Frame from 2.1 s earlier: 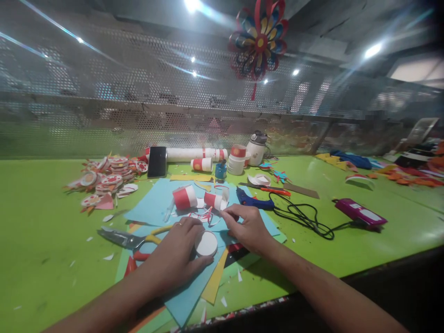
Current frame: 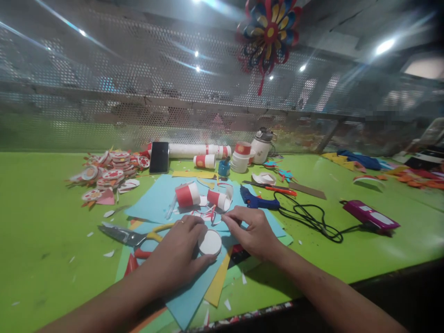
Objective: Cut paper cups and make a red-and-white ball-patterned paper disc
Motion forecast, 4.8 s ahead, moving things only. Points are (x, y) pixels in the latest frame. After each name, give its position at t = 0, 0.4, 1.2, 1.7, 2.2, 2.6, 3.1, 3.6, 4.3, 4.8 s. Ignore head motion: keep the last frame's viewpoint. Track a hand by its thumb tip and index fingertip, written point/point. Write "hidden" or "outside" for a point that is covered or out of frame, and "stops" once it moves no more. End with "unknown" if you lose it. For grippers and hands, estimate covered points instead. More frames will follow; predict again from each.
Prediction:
red-and-white paper cup: (187, 195) (187, 195) (187, 195) (187, 195) (187, 195) (187, 195) (187, 195) (187, 195) (188, 190) (181, 166)
cut red-and-white paper cup: (219, 200) (219, 200) (219, 200) (219, 200) (219, 200) (219, 200) (219, 200) (219, 200) (239, 181) (238, 183)
left hand: (211, 251)/(210, 238) (214, 254)/(211, 237) (215, 258)/(210, 234) (206, 239)/(202, 229) (209, 266)/(206, 262) (207, 273)/(204, 268) (170, 209)/(168, 190) (159, 204)/(153, 195) (186, 192)/(189, 182) (189, 175)/(185, 160)
right hand: (225, 217)/(224, 227) (226, 216)/(225, 226) (244, 193)/(243, 201) (237, 196)/(239, 205) (198, 192)/(200, 195) (187, 198)/(190, 203) (230, 183)/(230, 186) (234, 189)/(231, 193) (238, 181)/(236, 186) (237, 184)/(237, 190)

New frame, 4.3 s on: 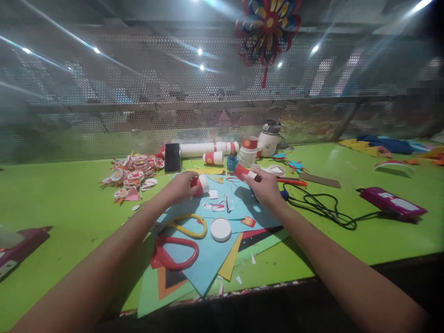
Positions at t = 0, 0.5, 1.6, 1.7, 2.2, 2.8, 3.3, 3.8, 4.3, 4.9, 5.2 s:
red-and-white paper cup: (199, 186) (192, 165) (156, 181) stops
cut red-and-white paper cup: (246, 175) (244, 177) (225, 188) stops
light blue paper sheet: (205, 203) (205, 203) (205, 203) (205, 203) (205, 203) (205, 203) (205, 203) (205, 203) (205, 203) (176, 189) (184, 191)
left hand: (198, 188)/(200, 179) (199, 172)/(195, 159) (219, 216)/(225, 203) (225, 225)/(232, 214) (216, 244)/(225, 240) outside outside outside/(130, 311) (131, 327)/(143, 315) (126, 321)/(138, 307) (128, 315)/(139, 299)
right hand: (244, 175)/(243, 179) (243, 177)/(244, 183) (215, 219)/(215, 225) (209, 230)/(211, 236) (203, 255)/(195, 253) outside outside (172, 318)/(169, 293) (160, 235)/(169, 229) (181, 190)/(187, 189) (185, 189)/(192, 191)

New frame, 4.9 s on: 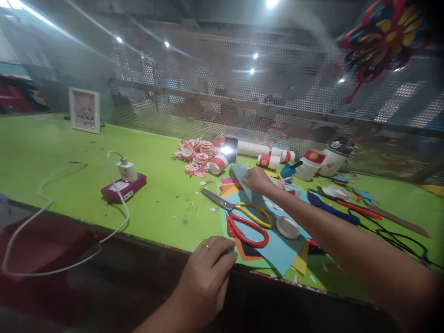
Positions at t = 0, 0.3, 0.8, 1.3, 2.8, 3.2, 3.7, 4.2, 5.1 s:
light blue paper sheet: (241, 178) (249, 181) (260, 178) (252, 178) (267, 189) (270, 184) (268, 178) (268, 180) (269, 184)
scissors with red and yellow handles: (230, 209) (230, 209) (230, 209) (230, 209) (230, 209) (230, 209) (230, 212) (218, 211) (209, 206)
left hand: (228, 265)/(243, 258) (229, 261)/(247, 252) (225, 214)/(231, 209) (230, 188)/(226, 192) (263, 202)/(252, 196) (247, 194)/(242, 184) (273, 251)/(273, 220) (249, 233)/(260, 213) (265, 199)/(264, 197)
right hand: (245, 179)/(247, 181) (249, 180)/(253, 184) (258, 181)/(259, 192) (240, 200)/(238, 193) (301, 199)/(300, 204) (303, 196)/(301, 201) (311, 196)/(309, 205) (311, 200)/(312, 210) (309, 207)/(315, 218)

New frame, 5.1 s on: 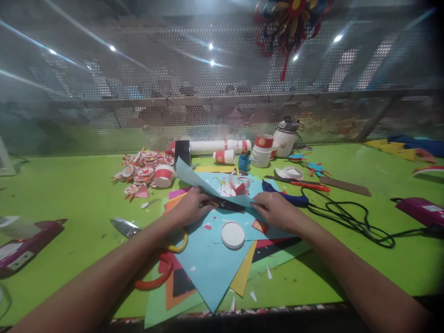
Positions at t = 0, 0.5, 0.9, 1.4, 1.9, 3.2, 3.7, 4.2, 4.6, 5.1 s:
cut red-and-white paper cup: (239, 186) (239, 186) (239, 186) (239, 186) (237, 177) (225, 179) stops
light blue paper sheet: (214, 188) (215, 188) (212, 182) (209, 195) stops
left hand: (213, 206)/(214, 202) (211, 210)/(211, 213) (188, 180)/(186, 187) (207, 212)/(209, 215) (204, 218)/(210, 218) (205, 205)/(211, 198) (203, 202)/(205, 203) (202, 224)/(217, 209) (200, 211)/(212, 208) (211, 219)/(218, 221)
right hand: (254, 204)/(261, 214) (257, 211)/(258, 218) (256, 200)/(255, 208) (263, 209)/(248, 201) (251, 183)/(243, 176) unknown

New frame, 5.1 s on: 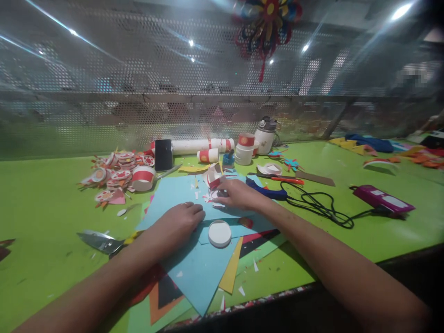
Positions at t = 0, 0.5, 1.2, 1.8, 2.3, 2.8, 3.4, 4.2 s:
right hand: (214, 202)/(217, 198) (235, 190)/(230, 193) (228, 195)/(229, 201) (215, 198)/(215, 200) (221, 196)/(229, 197) unknown

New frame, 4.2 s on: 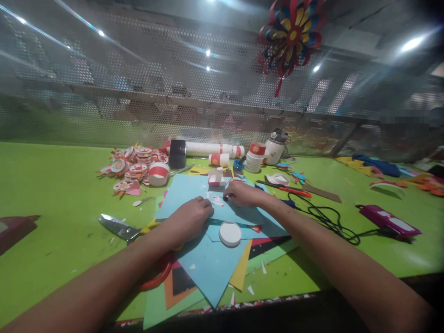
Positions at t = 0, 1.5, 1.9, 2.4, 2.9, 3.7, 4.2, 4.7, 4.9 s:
cut red-and-white paper cup: (216, 179) (216, 179) (216, 179) (216, 179) (216, 179) (222, 176) (216, 180) (221, 190) (219, 190)
small red paper circle: (225, 198) (229, 197) (229, 197) (229, 197) (233, 198) (275, 229) (282, 232) hidden hidden
left hand: (206, 218)/(212, 219) (210, 197)/(214, 197) (212, 202)/(222, 196) (199, 176)/(200, 179) (212, 172)/(209, 174) (218, 169)/(215, 170) (207, 172)/(203, 169) (210, 180)/(210, 167) (206, 180)/(205, 167)
right hand: (232, 197)/(228, 201) (234, 184)/(233, 192) (224, 194)/(227, 205) (240, 183)/(241, 185) (238, 199)/(235, 202) (276, 227)/(278, 233) (269, 202)/(269, 208) (226, 187)/(224, 174) (227, 194)/(226, 172)

